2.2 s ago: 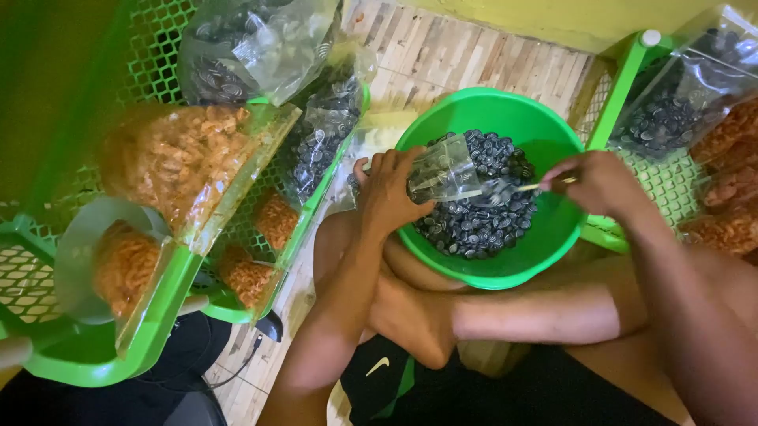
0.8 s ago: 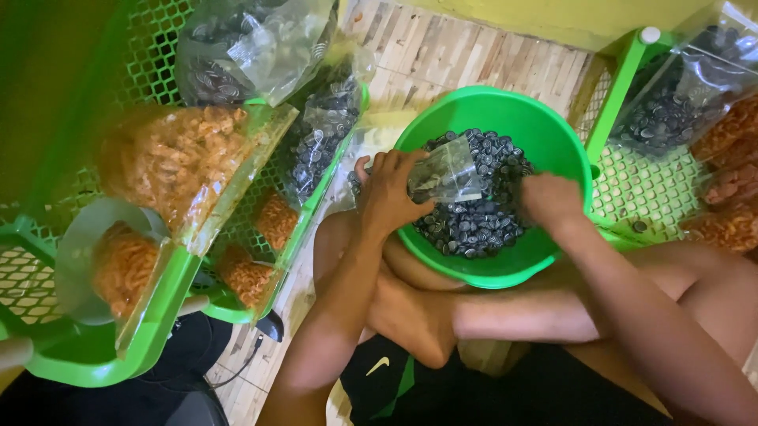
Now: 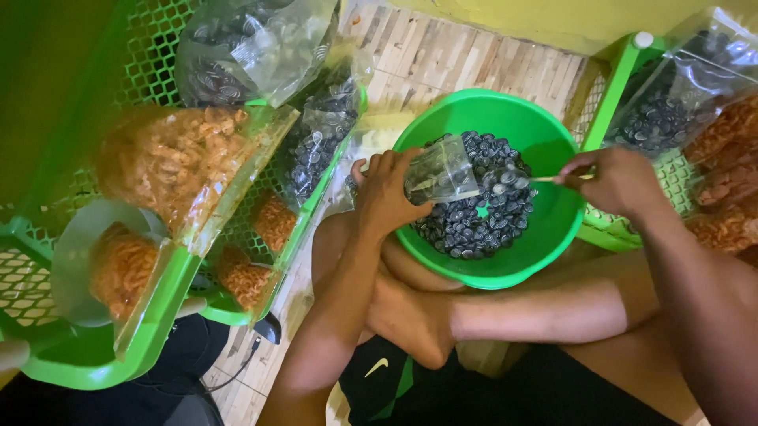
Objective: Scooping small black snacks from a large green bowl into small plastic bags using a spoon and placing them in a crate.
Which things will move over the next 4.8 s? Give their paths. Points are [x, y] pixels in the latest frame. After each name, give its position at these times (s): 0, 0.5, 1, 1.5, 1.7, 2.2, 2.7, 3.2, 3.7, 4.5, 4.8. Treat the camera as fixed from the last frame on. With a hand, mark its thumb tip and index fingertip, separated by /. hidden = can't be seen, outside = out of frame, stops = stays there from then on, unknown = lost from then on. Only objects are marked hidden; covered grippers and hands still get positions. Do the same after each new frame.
metal spoon: [540, 179] [473, 179] [546, 175] [489, 201] [470, 210] [533, 173] [478, 174] [541, 166] [476, 203] [513, 169] [470, 181]
right hand: [560, 177]/[560, 178] [494, 184]/[490, 190] [583, 182]/[582, 189] [478, 220]/[479, 220] [482, 213]/[478, 208] [557, 177]/[550, 175] [502, 177]/[489, 168] [575, 183]/[571, 178] [484, 214]/[474, 202] [551, 175]/[529, 168] [498, 200]/[487, 192]

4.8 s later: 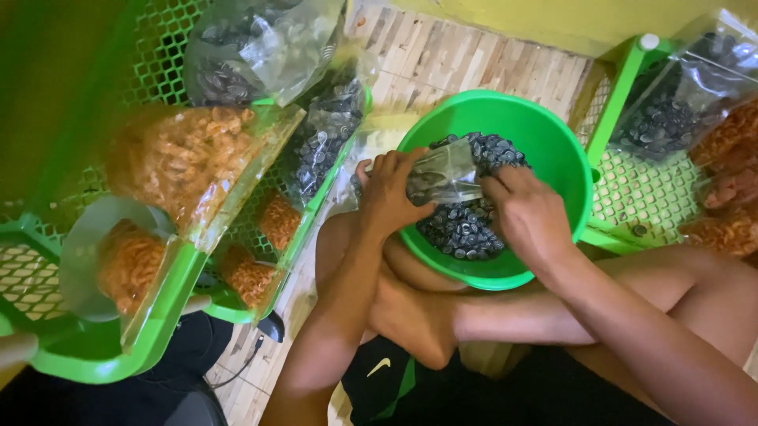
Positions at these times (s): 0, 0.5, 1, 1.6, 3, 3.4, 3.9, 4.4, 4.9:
metal spoon: [474, 181] [548, 174] [485, 207] [547, 175] [480, 217] [518, 205] [483, 181] [529, 170] [485, 202]
right hand: [502, 200]/[491, 192] [583, 190]/[568, 173] [493, 208]/[485, 203] [574, 175]/[569, 168] [491, 220]/[488, 219] [539, 201]/[532, 203] [505, 184]/[494, 181] [561, 191]/[558, 184] [493, 215]/[495, 212]

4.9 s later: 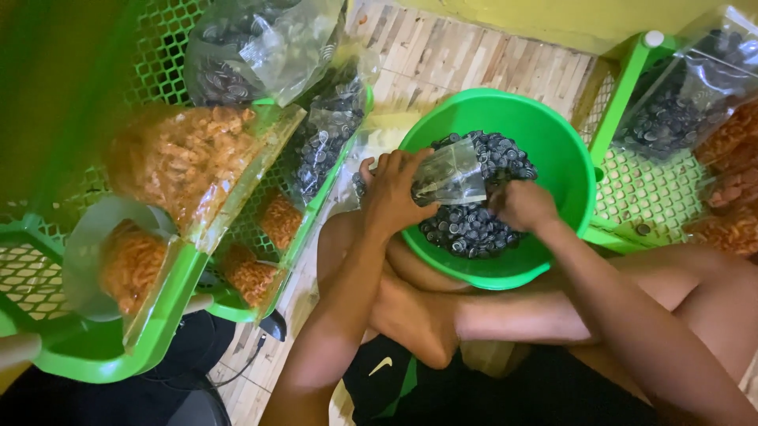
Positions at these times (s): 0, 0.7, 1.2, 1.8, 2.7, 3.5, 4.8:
metal spoon: [488, 202] [543, 183] [482, 180] [527, 193] [541, 167] [510, 201] [480, 178]
right hand: [496, 216]/[498, 212] [564, 182]/[567, 185] [519, 204]/[494, 174] [542, 201]/[543, 210] [570, 170]/[565, 169] [531, 206]/[530, 213] [517, 194]/[507, 196]

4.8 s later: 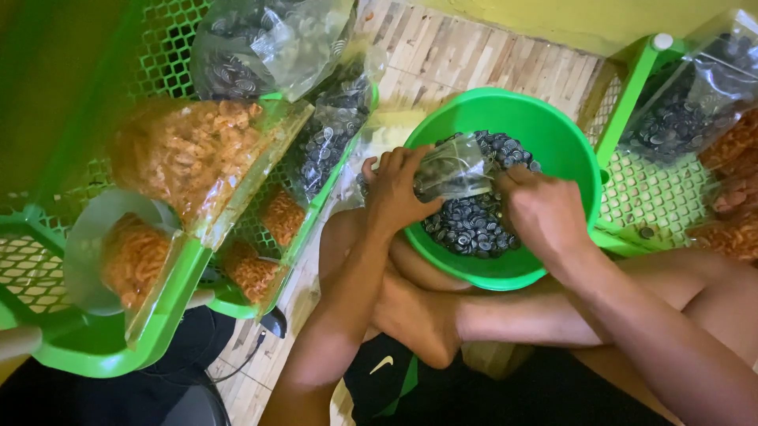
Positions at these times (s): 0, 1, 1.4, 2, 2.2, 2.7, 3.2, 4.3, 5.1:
metal spoon: [486, 178] [495, 196] [498, 202] [489, 178] [485, 175] [556, 177] [500, 197] [477, 179] [535, 182]
right hand: [523, 195]/[513, 196] [491, 223]/[497, 221] [508, 203]/[502, 201] [513, 199]/[501, 188] [508, 184]/[495, 184] [577, 192]/[575, 195] [507, 215]/[512, 205] [502, 212]/[487, 191] [556, 189]/[554, 200]

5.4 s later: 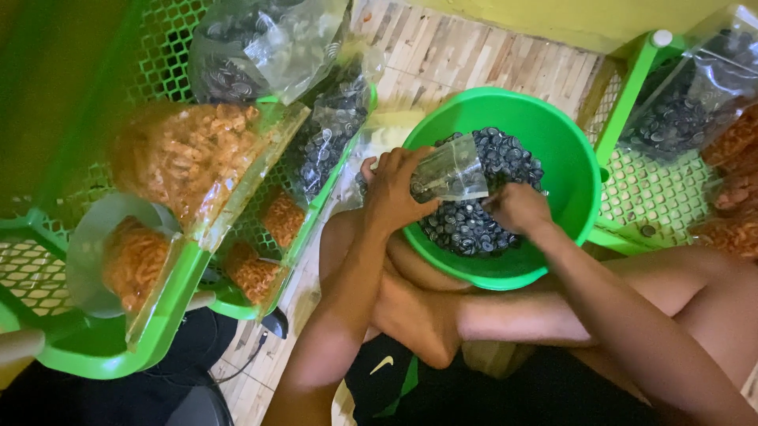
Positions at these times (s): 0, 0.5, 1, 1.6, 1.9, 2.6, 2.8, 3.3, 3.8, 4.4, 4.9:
metal spoon: [486, 204] [544, 183] [484, 178] [529, 177] [480, 212] [552, 175] [518, 167] [546, 148] [534, 174] [521, 201] [488, 179]
right hand: [488, 209]/[491, 212] [566, 182]/[558, 180] [514, 191]/[511, 194] [546, 192]/[547, 201] [489, 221]/[489, 216] [572, 168]/[567, 173] [542, 164]/[537, 166] [585, 160]/[575, 161] [499, 211]/[501, 213] [542, 200]/[534, 194] [522, 195]/[506, 180]

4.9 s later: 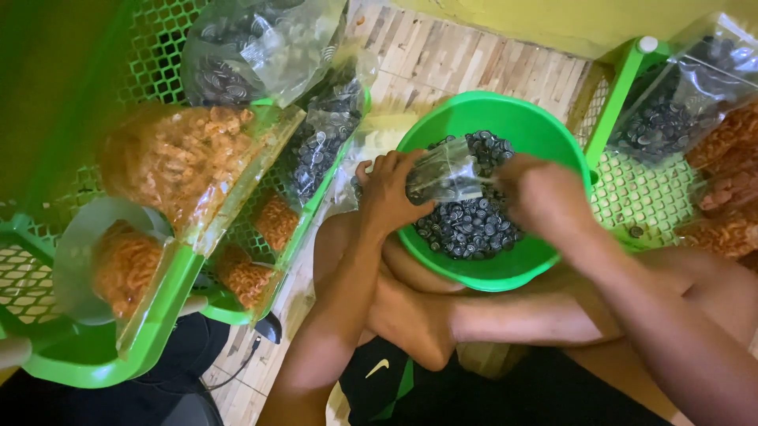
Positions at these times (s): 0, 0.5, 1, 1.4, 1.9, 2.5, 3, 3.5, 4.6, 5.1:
metal spoon: [483, 180] [543, 157] [515, 187] [497, 207] [491, 175] [531, 156] [484, 208] [513, 192] [533, 198] [474, 210]
right hand: [516, 195]/[501, 181] [575, 167]/[566, 167] [481, 217]/[488, 222] [507, 204]/[503, 202] [514, 177]/[504, 178] [569, 174]/[559, 177] [493, 220]/[500, 221] [532, 189]/[526, 191] [558, 200]/[557, 209] [477, 221]/[483, 215]

